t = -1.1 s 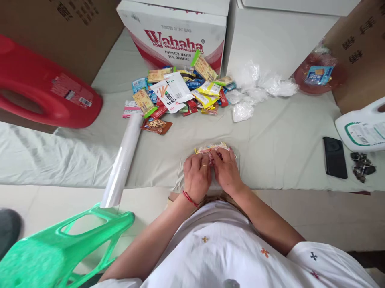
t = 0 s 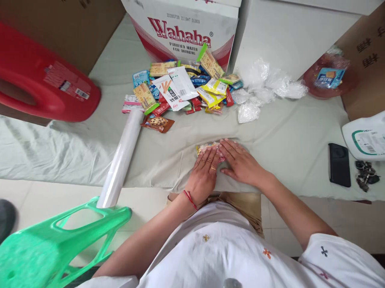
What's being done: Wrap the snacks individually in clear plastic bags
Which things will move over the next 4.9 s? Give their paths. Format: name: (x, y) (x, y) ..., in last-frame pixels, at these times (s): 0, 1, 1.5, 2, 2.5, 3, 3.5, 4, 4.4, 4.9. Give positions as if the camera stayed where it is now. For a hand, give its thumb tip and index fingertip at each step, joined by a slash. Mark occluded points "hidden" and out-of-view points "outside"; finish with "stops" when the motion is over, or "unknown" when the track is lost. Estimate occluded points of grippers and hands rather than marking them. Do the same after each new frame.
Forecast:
yellow snack packet in clear wrap: (214, 150) (200, 177) (219, 187) (216, 187) (233, 177) (309, 136) (353, 67) (352, 73) stops
crumpled clear plastic bag: (248, 113) (248, 113) (248, 113) (248, 113) (248, 113) (248, 113) (248, 113) (248, 113) (244, 124) (226, 157)
left hand: (214, 170)/(221, 152) (202, 160)/(211, 145) (211, 153)/(223, 149) (225, 161)/(215, 145) (230, 158)/(217, 144) (204, 160)/(200, 151) (197, 168)/(196, 161) (198, 168)/(199, 163) (201, 159)/(201, 156) (229, 156)/(220, 157)
right hand: (223, 168)/(219, 147) (211, 161)/(210, 167) (214, 175)/(213, 168) (217, 169)/(213, 167) (214, 184)/(221, 154) (282, 145)/(293, 143) (349, 80)/(348, 83) (263, 117)/(263, 120) (250, 126)/(252, 124) (231, 163)/(233, 160)

